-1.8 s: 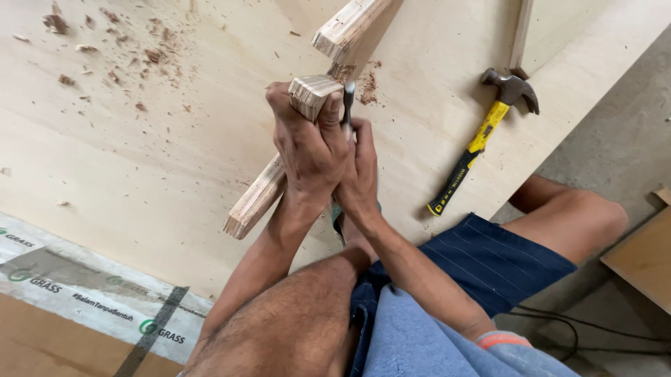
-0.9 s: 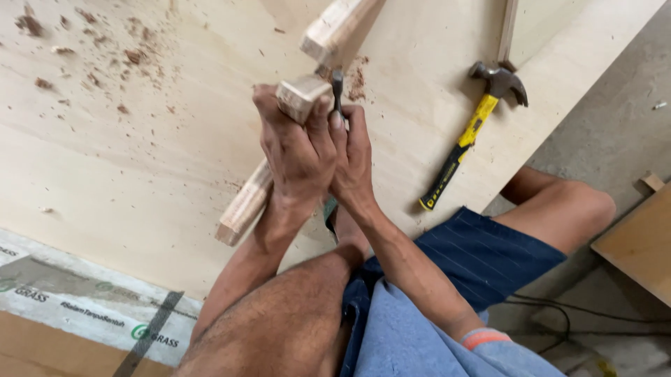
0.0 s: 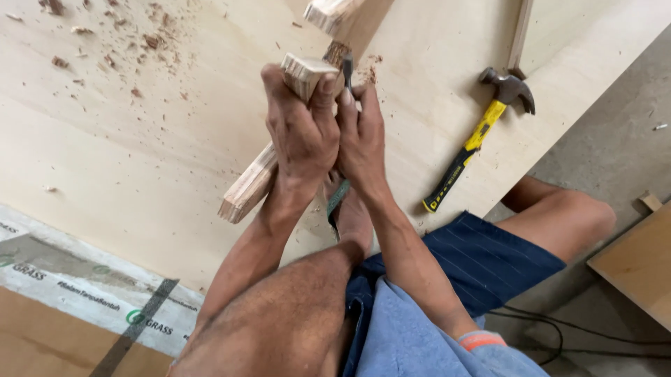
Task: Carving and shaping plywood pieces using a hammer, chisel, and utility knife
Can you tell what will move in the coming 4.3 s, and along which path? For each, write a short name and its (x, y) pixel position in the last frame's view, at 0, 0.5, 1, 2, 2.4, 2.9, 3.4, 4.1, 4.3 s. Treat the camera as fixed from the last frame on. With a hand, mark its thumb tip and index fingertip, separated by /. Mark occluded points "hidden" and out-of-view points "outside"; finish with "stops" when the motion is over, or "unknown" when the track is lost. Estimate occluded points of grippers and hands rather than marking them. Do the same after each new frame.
brown zigzag plywood piece with open slot: (320, 71) (319, 66) (317, 69) (332, 97) (339, 101) (330, 95) (266, 13) (239, 67) (242, 51)
blue-handled chisel: (348, 88) (341, 86) (342, 79) (406, 161) (386, 168) (366, 162) (268, 103) (315, 137) (315, 137)
left hand: (330, 79)/(303, 72) (331, 77)/(306, 72) (326, 74)/(302, 69) (330, 156)/(338, 147) (335, 121)/(342, 64) (252, 38)/outside (239, 12)/outside outside outside
right hand: (340, 97)/(338, 107) (325, 113)/(333, 109) (343, 88)/(343, 102) (423, 124)/(426, 131) (417, 123)/(411, 123) (412, 108)/(413, 102) (377, 17)/(350, 17) (281, 69)/(246, 31) (273, 62)/(257, 34)

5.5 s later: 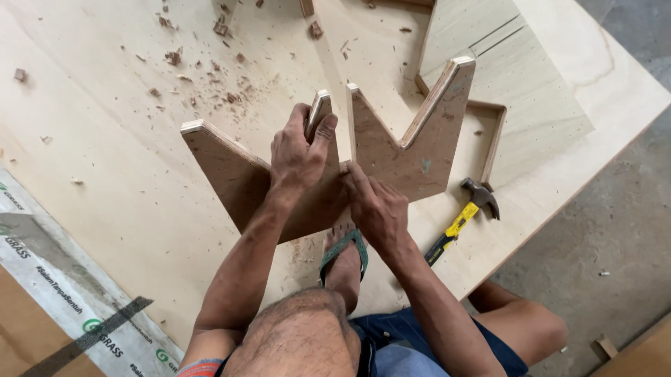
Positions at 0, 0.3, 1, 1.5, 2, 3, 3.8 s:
brown zigzag plywood piece with open slot: (335, 183) (333, 186) (357, 194) (356, 188) (344, 204) (202, 164) (197, 162)
left hand: (337, 116)/(323, 127) (337, 117)/(322, 127) (326, 120)/(321, 131) (323, 124)/(317, 137) (349, 141)/(334, 148) (191, 162)/(152, 165) (128, 150)/(117, 161)
right hand: (349, 181)/(347, 165) (354, 204)/(367, 214) (365, 203)/(357, 186) (356, 212)/(354, 228) (352, 166)/(364, 175) (420, 216)/(420, 218) (413, 195)/(423, 175)

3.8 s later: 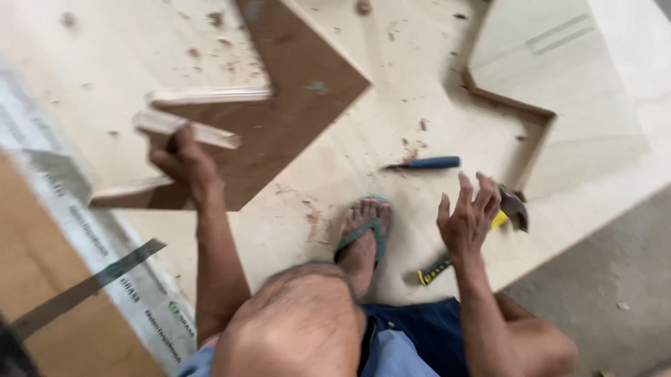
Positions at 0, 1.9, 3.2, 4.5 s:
brown zigzag plywood piece with open slot: (246, 126) hidden (206, 54) (206, 54)
blue-handled chisel: (424, 163) (463, 241) (537, 316) (531, 301)
yellow and black claw hammer: (488, 226) (490, 247) (576, 325) (582, 311)
pale zigzag plywood piece with slot cuts: (561, 73) (561, 73) (499, 158) (454, 174)
left hand: (181, 110)/(169, 120) (379, 80)/(411, 64) (462, 279)/(470, 246) (423, 165)/(426, 119)
right hand: (444, 197)/(458, 177) (443, 262)/(453, 248) (510, 297)/(518, 300) (501, 287)/(503, 289)

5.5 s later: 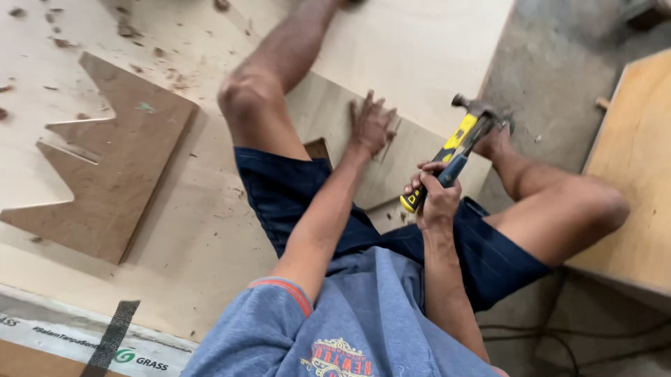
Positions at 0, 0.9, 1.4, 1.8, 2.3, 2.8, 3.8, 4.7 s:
blue-handled chisel: (457, 165) (447, 154) (423, 167) (438, 169) (402, 71) (394, 88) (389, 89) (405, 88)
yellow and black claw hammer: (448, 150) (440, 142) (428, 152) (430, 151) (450, 155) (446, 158) (447, 160) (467, 86)
pale zigzag plywood piece with slot cuts: (383, 147) (383, 132) (406, 115) stops
left hand: (399, 132)/(394, 111) (382, 124)/(373, 102) (423, 167)/(420, 157) (443, 198)/(458, 191) (407, 59)/(411, 46) (414, 82)/(406, 83) (404, 78)/(392, 79) (416, 94)/(408, 88)
right hand: (423, 176)/(428, 170) (429, 162)/(423, 155) (406, 181)/(397, 186) (437, 174)/(412, 176) (439, 176)/(461, 158) (436, 169)/(431, 175) (437, 168)/(431, 171) (472, 108)/(482, 107)

